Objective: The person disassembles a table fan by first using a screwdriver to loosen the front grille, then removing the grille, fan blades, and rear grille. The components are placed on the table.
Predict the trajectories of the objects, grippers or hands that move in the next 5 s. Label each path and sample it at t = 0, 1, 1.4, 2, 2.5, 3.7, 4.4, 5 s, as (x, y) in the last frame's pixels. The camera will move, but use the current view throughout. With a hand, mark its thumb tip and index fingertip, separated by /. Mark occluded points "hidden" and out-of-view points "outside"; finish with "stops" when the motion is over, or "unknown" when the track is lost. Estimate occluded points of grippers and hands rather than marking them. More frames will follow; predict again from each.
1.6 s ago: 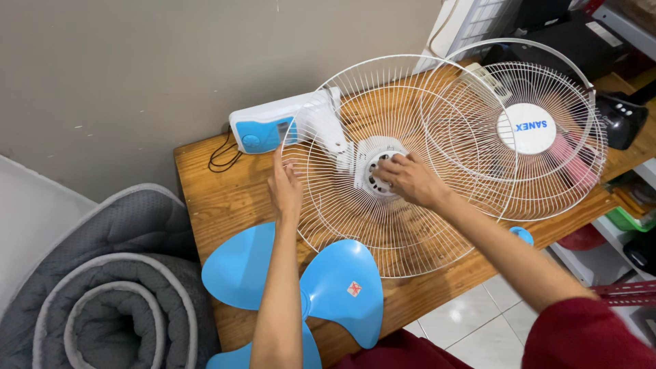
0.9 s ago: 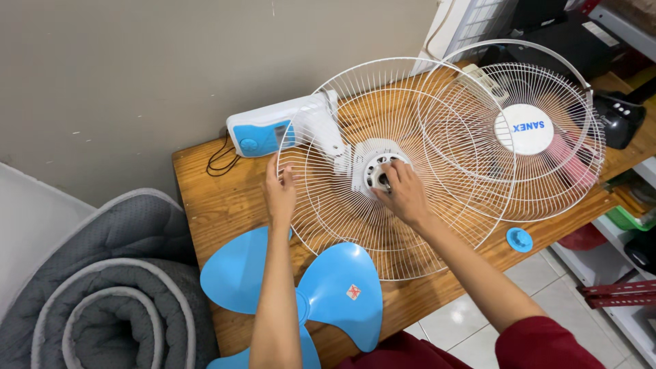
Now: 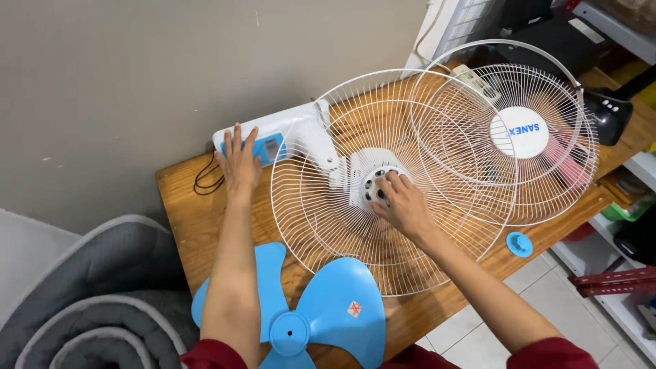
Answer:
white wire rear grille: (391, 183) (391, 183) (391, 183) (391, 183) (392, 189) (386, 208) stops
white plastic locking nut: (383, 192) (382, 192) (379, 193) (380, 194) (386, 196) (382, 212) stops
left hand: (257, 160)/(255, 128) (255, 161)/(255, 128) (255, 160)/(251, 128) (260, 156)/(251, 129) (258, 147)/(249, 129) (257, 146)/(249, 127) (257, 139)/(245, 122) (290, 153)/(289, 162)
right hand: (372, 205)/(378, 181) (398, 215)/(365, 195) (358, 205)/(384, 178) (380, 215)/(368, 183) (381, 217)/(372, 192) (376, 233)/(371, 202) (374, 232)/(361, 216) (376, 234)/(367, 201)

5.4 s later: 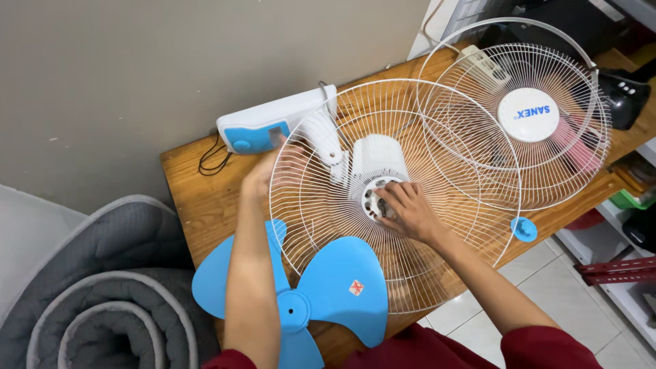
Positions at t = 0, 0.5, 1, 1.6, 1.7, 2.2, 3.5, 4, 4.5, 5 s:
white wire rear grille: (392, 197) (394, 194) (395, 207) (396, 215) (396, 215) (396, 215) (398, 215) (404, 221) (475, 200) (508, 149)
white plastic locking nut: (385, 203) (387, 202) (384, 211) (440, 180) (433, 185) (433, 190) (490, 230) stops
left hand: (280, 135)/(303, 150) (308, 135)/(323, 135) (298, 127)/(321, 136) (295, 128)/(320, 137) (296, 129)/(321, 137) (301, 127)/(310, 133) (469, 205)/(480, 191) (426, 195)/(435, 178) (422, 190)/(431, 173) (417, 166)/(423, 145)
right hand: (378, 221)/(376, 190) (380, 217)/(379, 189) (377, 230)/(371, 206) (421, 194)/(444, 162) (419, 197)/(438, 164) (425, 201)/(440, 170) (540, 212)/(519, 201) (529, 207)/(503, 201) (643, 218)/(604, 205) (654, 217)/(615, 204)

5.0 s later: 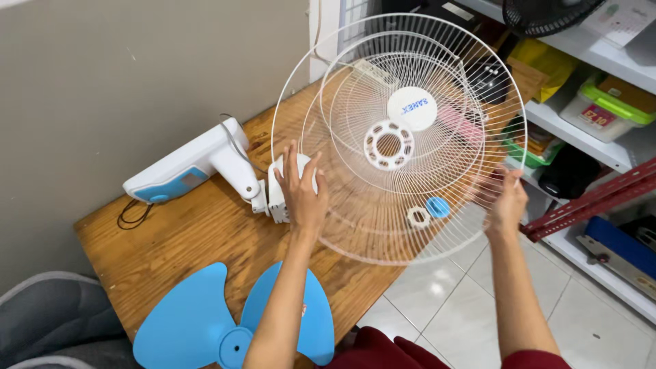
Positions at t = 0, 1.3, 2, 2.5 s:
white wire rear grille: (395, 141) (354, 93) (336, 103) (336, 103)
blue three-blade fan propeller: (237, 346) (237, 346) (237, 346) (252, 321)
left hand: (320, 175)/(319, 156) (336, 174)/(327, 157) (253, 205)/(251, 193) (257, 267)/(257, 257)
right hand: (521, 171)/(495, 166) (401, 131)/(402, 136) (300, 254)/(299, 249) (316, 245)/(314, 244)

